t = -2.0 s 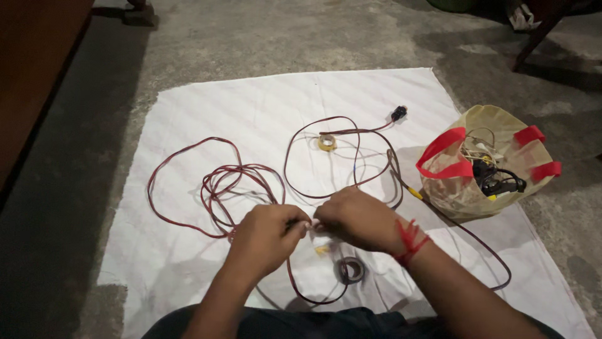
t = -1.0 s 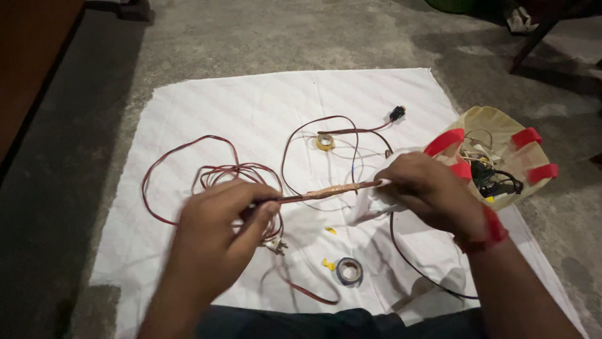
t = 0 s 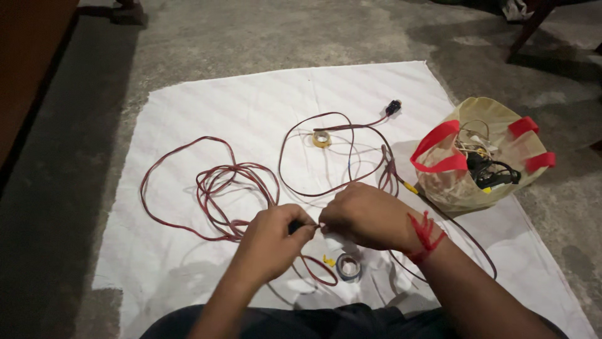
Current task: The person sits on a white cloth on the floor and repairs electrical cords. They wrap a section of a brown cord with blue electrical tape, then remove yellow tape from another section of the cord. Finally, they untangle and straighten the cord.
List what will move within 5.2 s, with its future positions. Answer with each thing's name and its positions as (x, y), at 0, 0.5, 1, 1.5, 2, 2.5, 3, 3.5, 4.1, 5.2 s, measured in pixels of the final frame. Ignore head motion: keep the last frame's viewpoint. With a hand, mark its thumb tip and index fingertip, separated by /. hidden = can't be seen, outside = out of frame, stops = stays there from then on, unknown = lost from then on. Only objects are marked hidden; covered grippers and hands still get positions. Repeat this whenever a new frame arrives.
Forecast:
long reddish-brown electrical cord: (318, 226) (327, 229) (334, 216) (332, 211) (310, 183) (319, 201) (324, 204) (312, 221) (323, 205) (322, 210)
white rag with pink stain: (358, 201) (353, 196) (371, 197) (380, 193) (371, 190) (375, 193) (374, 201) (369, 209) (363, 220) (360, 236)
left hand: (309, 233)/(308, 231) (318, 246)/(322, 256) (314, 247)/(318, 257) (297, 242)/(295, 243) (257, 184)/(257, 187) (275, 224)/(272, 220) (288, 218)/(282, 217) (307, 229)/(302, 227) (289, 222)/(290, 214) (296, 217)/(297, 222)
right hand: (333, 232)/(333, 227) (350, 215)/(343, 215) (373, 195)/(359, 187) (375, 188)/(374, 182) (370, 185)/(366, 174) (370, 187)/(370, 182) (370, 194)/(370, 191) (324, 231)/(327, 225) (356, 196)/(364, 198) (345, 210)/(347, 207)

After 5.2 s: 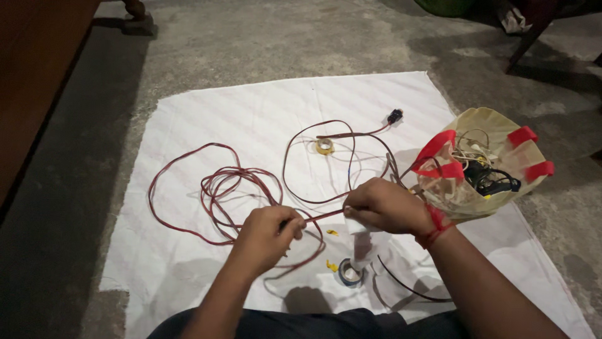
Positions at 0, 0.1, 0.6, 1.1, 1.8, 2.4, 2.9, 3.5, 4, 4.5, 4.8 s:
long reddish-brown electrical cord: (324, 216) (324, 210) (322, 190) (320, 179) (317, 195) (326, 182) (306, 214) (318, 204) (326, 180) (324, 161) (314, 198)
white rag with pink stain: (361, 241) (363, 241) (388, 216) (377, 206) (355, 215) (409, 207) (337, 215) (348, 215) (390, 193) (399, 196) (354, 212)
left hand: (299, 222)/(299, 228) (300, 213)/(297, 216) (275, 206)/(278, 206) (273, 205)/(277, 201) (292, 211)/(299, 215) (272, 210)/(278, 210) (287, 223)/(290, 219) (295, 216)/(295, 217) (263, 202)/(265, 203) (239, 185)/(243, 187) (282, 204)/(285, 206)
right hand: (347, 215)/(348, 213) (349, 211)/(350, 211) (376, 184)/(376, 184) (366, 186)/(364, 180) (341, 193)/(340, 187) (402, 166)/(404, 165) (339, 205)/(333, 200) (341, 205)/(345, 200) (401, 163)/(404, 162) (414, 168)/(414, 173) (353, 190)/(345, 183)

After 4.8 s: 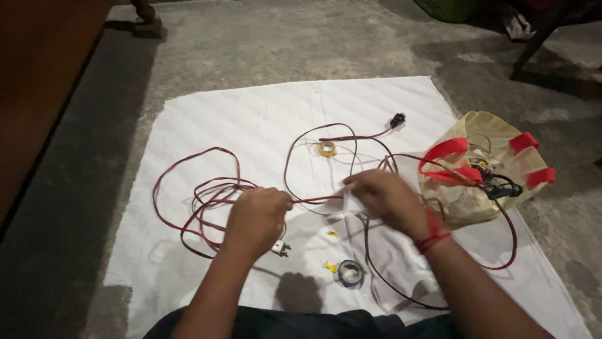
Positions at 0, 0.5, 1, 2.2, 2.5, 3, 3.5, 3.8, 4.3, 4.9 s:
long reddish-brown electrical cord: (316, 199) (310, 206) (317, 195) (306, 199) (306, 204) (305, 187) (317, 173) (322, 169) (311, 181) (306, 209)
white rag with pink stain: (356, 213) (321, 242) (380, 245) (328, 233) (332, 259) (367, 238) (409, 226) (432, 221) (430, 106) (320, 243)
left hand: (284, 203)/(288, 205) (303, 211)/(303, 212) (276, 203)/(280, 203) (299, 212)/(297, 209) (303, 210)/(301, 211) (252, 189)/(254, 192) (229, 182)/(234, 184) (214, 180)/(218, 179) (256, 192)/(254, 190) (295, 213)/(296, 214)
right hand: (355, 191)/(347, 184) (320, 221)/(311, 206) (361, 196)/(358, 192) (315, 217)/(309, 200) (314, 220)/(318, 213) (354, 195)/(355, 191) (408, 178)/(405, 176) (432, 174)/(430, 175) (444, 144)/(440, 131) (318, 220)/(319, 210)

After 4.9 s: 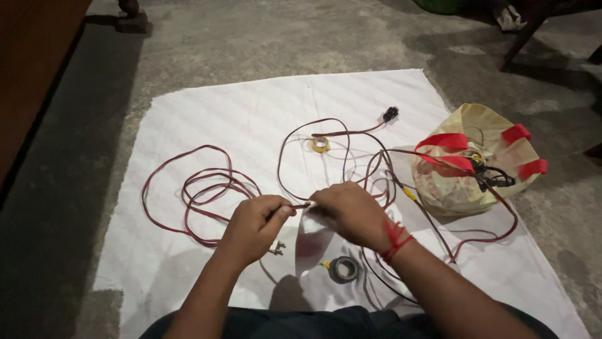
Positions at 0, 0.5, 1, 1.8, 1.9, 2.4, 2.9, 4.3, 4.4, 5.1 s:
long reddish-brown electrical cord: (300, 206) (314, 195) (320, 175) (321, 170) (316, 160) (280, 157) (310, 205) (303, 211) (305, 204) (320, 174)
white rag with pink stain: (315, 240) (353, 216) (375, 222) (376, 130) (418, 110) (334, 251) (301, 213) stops
left hand: (289, 210)/(291, 211) (276, 213)/(277, 221) (263, 199)/(266, 203) (282, 198)/(288, 208) (274, 193)/(280, 201) (269, 189)/(277, 183) (298, 214)/(302, 211) (296, 214)/(292, 214) (293, 211)/(294, 212) (249, 196)/(253, 200)
right hand: (313, 217)/(314, 207) (362, 195)/(356, 186) (382, 180)/(377, 178) (432, 136)/(427, 133) (483, 116)/(473, 121) (331, 226)/(328, 214) (324, 208)/(321, 204) (307, 212)/(310, 210) (315, 206)/(319, 205) (392, 161)/(390, 160)

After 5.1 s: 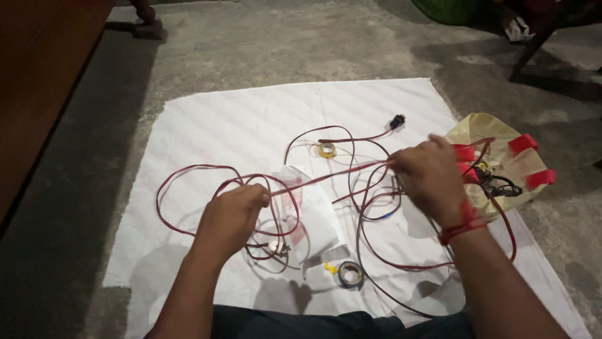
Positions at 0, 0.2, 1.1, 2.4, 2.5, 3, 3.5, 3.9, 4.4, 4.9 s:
long reddish-brown electrical cord: (327, 176) (334, 170) (316, 186) (313, 209) (316, 205) (330, 185) (329, 161) (335, 197) (336, 217) (344, 199)
left hand: (257, 196)/(261, 199) (250, 194)/(255, 195) (267, 196)/(266, 201) (297, 214)/(299, 209) (293, 213)/(296, 206) (266, 195)/(270, 192) (264, 192)/(271, 185) (293, 200)/(300, 202) (317, 217)/(319, 214) (292, 216)/(296, 207)
right hand: (399, 165)/(397, 164) (425, 157)/(422, 159) (365, 185)/(367, 184) (326, 211)/(329, 219) (337, 204)/(340, 219) (401, 174)/(404, 198) (403, 168)/(396, 180) (385, 189)/(378, 185) (362, 222)/(357, 216) (406, 186)/(401, 182)

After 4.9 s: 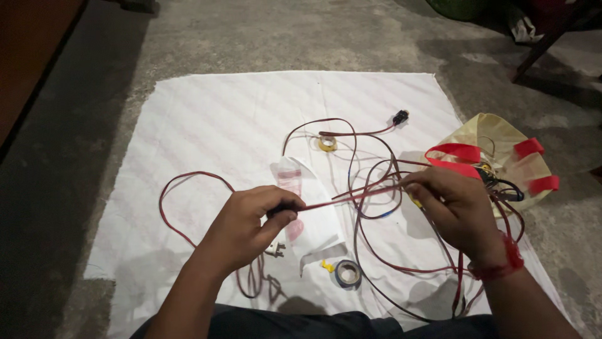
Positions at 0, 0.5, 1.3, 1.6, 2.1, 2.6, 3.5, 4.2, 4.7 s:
long reddish-brown electrical cord: (348, 199) (356, 182) (324, 223) (326, 201) (316, 136) (339, 207) (341, 186) (334, 212) (346, 178)
left hand: (293, 215)/(298, 205) (279, 219)/(288, 217) (304, 224)/(317, 213) (236, 182)/(246, 176) (95, 185)/(104, 189) (264, 175)/(264, 153) (290, 192)/(295, 206) (318, 217)/(323, 228) (276, 200)/(272, 212)
right hand: (413, 188)/(408, 183) (467, 155)/(465, 150) (331, 224)/(337, 218) (366, 200)/(371, 196) (465, 154)/(468, 151) (386, 198)/(388, 194) (390, 188)/(400, 184) (348, 217)/(351, 213) (435, 163)/(439, 163)

